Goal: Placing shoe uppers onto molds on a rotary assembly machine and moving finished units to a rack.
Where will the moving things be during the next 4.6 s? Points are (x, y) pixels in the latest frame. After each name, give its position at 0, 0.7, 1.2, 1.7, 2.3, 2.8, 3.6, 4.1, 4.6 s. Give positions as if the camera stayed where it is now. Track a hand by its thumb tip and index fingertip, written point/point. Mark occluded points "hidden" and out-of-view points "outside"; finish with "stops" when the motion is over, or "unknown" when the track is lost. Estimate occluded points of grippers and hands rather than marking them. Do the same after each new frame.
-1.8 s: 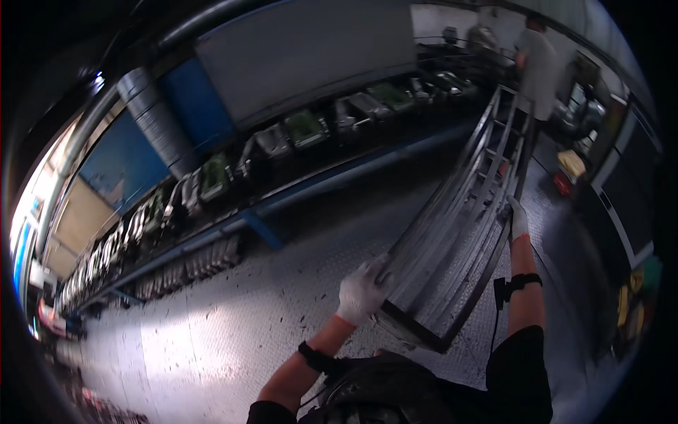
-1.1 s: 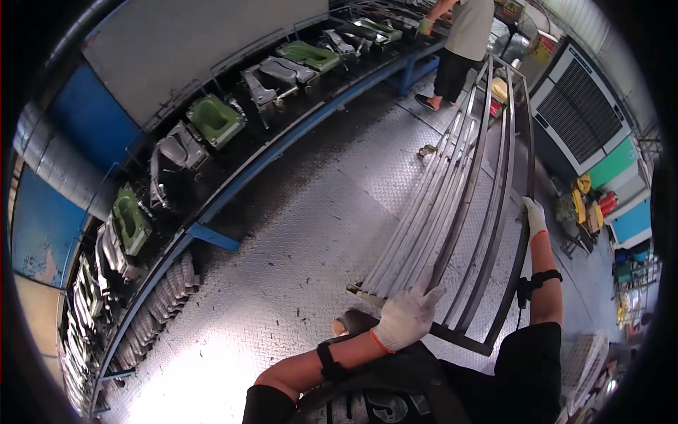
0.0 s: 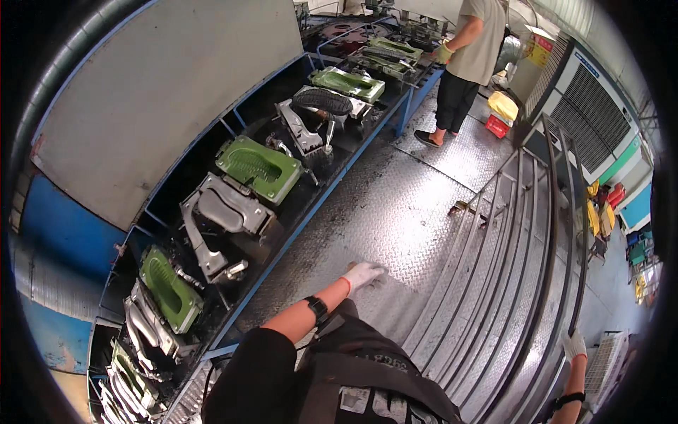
metal wheeled rack: (514, 276) (487, 102) stops
brown sandal with black sole: (321, 102) (321, 102) (316, 116) (314, 67) (377, 60) (401, 53) stops
brown sandal with black sole: (387, 57) (387, 57) (387, 57) (387, 57) (387, 57) (387, 57) (387, 57) (376, 57) (398, 29)
left hand: (383, 270)/(387, 270) (339, 143)/(332, 141) (317, 148)/(318, 146) unknown
right hand: (567, 337)/(573, 330) (427, 123)/(421, 117) (343, 130)/(328, 113) (333, 71)/(328, 71) (408, 63)/(401, 67) (418, 61)/(412, 63) (399, 70)/(390, 59) (391, 69)/(383, 58) (414, 40)/(406, 42)

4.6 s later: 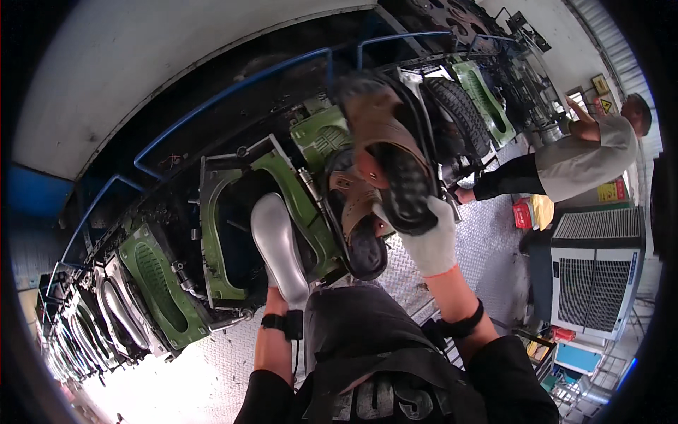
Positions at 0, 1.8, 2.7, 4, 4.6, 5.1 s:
brown sandal with black sole: (357, 215) (581, 355) hidden hidden hidden hidden
brown sandal with black sole: (389, 151) (550, 381) hidden hidden hidden hidden
brown sandal with black sole: (461, 117) (461, 117) (439, 117) (536, 106) (530, 106) (530, 106)
brown sandal with black sole: hidden (516, 102) (516, 102) (516, 102) (516, 102) (493, 102)
silver metal shoe last: (279, 249) (268, 210) (268, 210) hidden hidden hidden
left hand: (272, 254)/(280, 246) (566, 356)/(567, 356) (399, 146)/(405, 141) (393, 206)/(398, 208) (475, 124)/(466, 123) (478, 126)/(477, 126)
right hand: (427, 201)/(405, 180) (472, 334)/(468, 330) (452, 165)/(456, 136) (545, 130)/(536, 122) (534, 134)/(527, 139) (515, 123)/(515, 105)

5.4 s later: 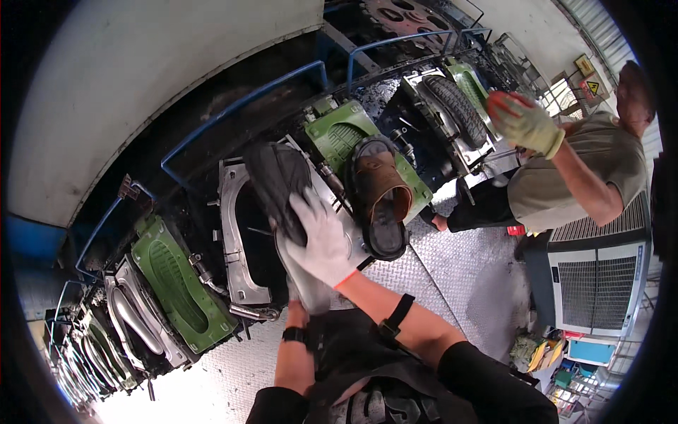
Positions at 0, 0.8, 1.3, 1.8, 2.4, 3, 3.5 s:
brown sandal with black sole: (379, 197) (379, 197) (387, 189) (547, 414) (542, 422) hidden hidden
brown sandal with black sole: (283, 191) (399, 196) (410, 198) outside outside hidden hidden
silver metal shoe last: (304, 276) (283, 222) hidden hidden (269, 222) stops
left hand: (290, 260)/(303, 252) (272, 224)/(283, 217) (401, 197)/(381, 208) (524, 421)/(521, 417) (530, 360)/(532, 357) (408, 231)/(400, 215) (432, 175)/(421, 166)
right hand: (290, 237)/(297, 195) (414, 233)/(410, 222) (419, 256)/(420, 236) (447, 357)/(445, 352) (488, 346)/(484, 341) (478, 192)/(473, 187) (451, 160)/(449, 133)

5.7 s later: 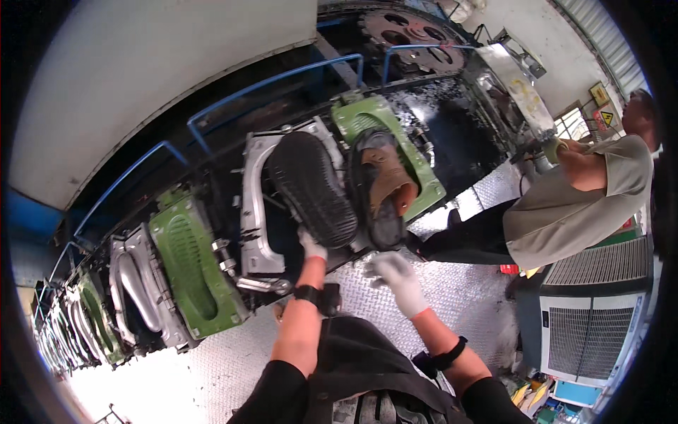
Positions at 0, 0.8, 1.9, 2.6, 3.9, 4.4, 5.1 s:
brown sandal with black sole: (381, 189) (381, 189) (396, 172) hidden hidden hidden hidden
brown sandal with black sole: (312, 189) (448, 141) (464, 209) hidden hidden hidden hidden
brown sandal with black sole: hidden (483, 129) (483, 129) (483, 129) (483, 129) (483, 129) (421, 136)
silver metal shoe last: hidden (310, 253) (258, 220) stops
left hand: (315, 221)/(319, 214) (309, 269)/(321, 267) (418, 200)/(404, 206) unknown
right hand: (387, 264)/(381, 256) (463, 199)/(447, 176) (429, 252)/(421, 243) (372, 422)/(376, 421) (461, 302)/(459, 296) (457, 189)/(462, 170) (434, 175)/(439, 145)

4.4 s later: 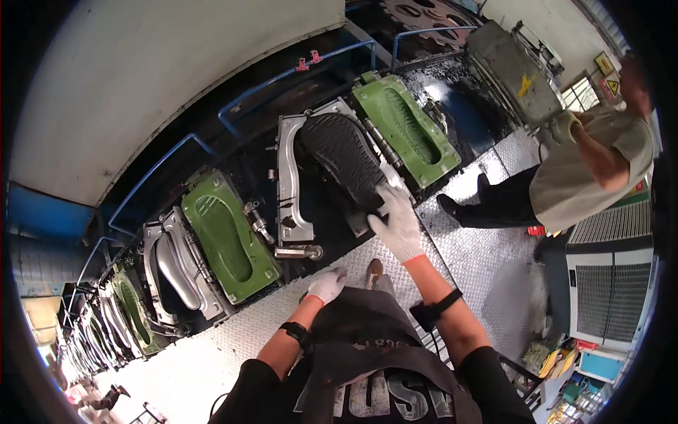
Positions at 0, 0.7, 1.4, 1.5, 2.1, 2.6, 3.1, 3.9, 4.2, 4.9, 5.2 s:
brown sandal with black sole: (344, 159) (327, 154) (438, 148) (473, 135) (509, 101) (504, 103) (504, 103) (504, 103) (504, 103) (529, 135) (562, 241)
brown sandal with black sole: hidden (483, 100) (483, 100) (483, 100) (483, 100) (483, 100) (469, 101) (524, 88) (518, 113) (543, 157) (562, 263)
silver metal shoe last: hidden (356, 206) (340, 158) (357, 147) (385, 135) (385, 135) (385, 135) (385, 135) (385, 135) hidden hidden
silver metal shoe last: hidden hidden hidden hidden hidden hidden hidden (437, 145) (472, 111) hidden hidden
left hand: (344, 275)/(342, 269) (325, 217)/(328, 209) (313, 199)/(316, 190) (313, 191)/(319, 184) (453, 191)/(457, 197) (442, 191)/(446, 187) (448, 133)/(446, 130) (446, 161)/(441, 157) (467, 110)/(457, 108) (541, 150)/(530, 148) (576, 247)/(570, 239)
right hand: (374, 219)/(380, 192) (345, 202)/(348, 162) (470, 188)/(450, 182) (498, 177)/(480, 167) (520, 121)/(511, 120) (517, 139)/(511, 135) (488, 138)/(484, 112) (544, 110)/(532, 103) (527, 135)/(520, 129) (528, 189)/(523, 186) (533, 265)/(530, 265)

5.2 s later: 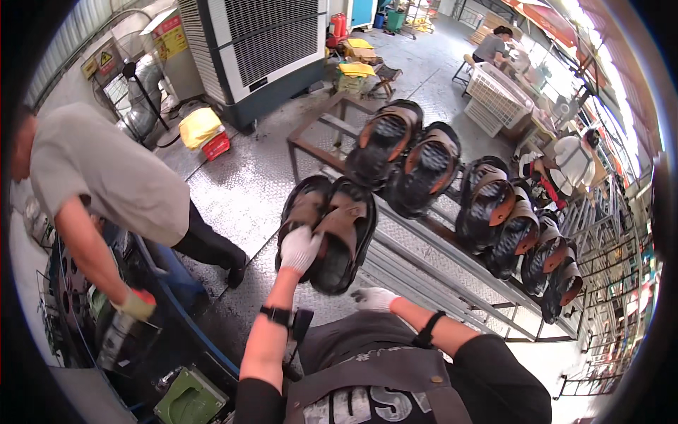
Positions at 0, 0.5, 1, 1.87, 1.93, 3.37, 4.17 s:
brown sandal with black sole: (303, 225) (358, 169) (358, 169) hidden hidden hidden hidden
brown sandal with black sole: (342, 235) (384, 194) (384, 194) hidden hidden hidden hidden
brown sandal with black sole: hidden hidden (135, 346) (143, 353) (144, 353) (131, 300) (99, 209)
silver metal shoe last: hidden hidden hidden hidden hidden (134, 357) (133, 340)
left hand: (320, 233)/(308, 240) (361, 228)/(357, 214) (201, 319)/(196, 313) (188, 339)/(183, 344) (184, 341)/(180, 345) (203, 352)/(202, 348) (152, 256)/(152, 250)
right hand: (358, 305)/(353, 295) (390, 304)/(386, 297) (257, 320)/(251, 313) (160, 338)/(139, 342) (161, 339)/(140, 343) (146, 258)/(154, 269) (114, 181)/(117, 197)

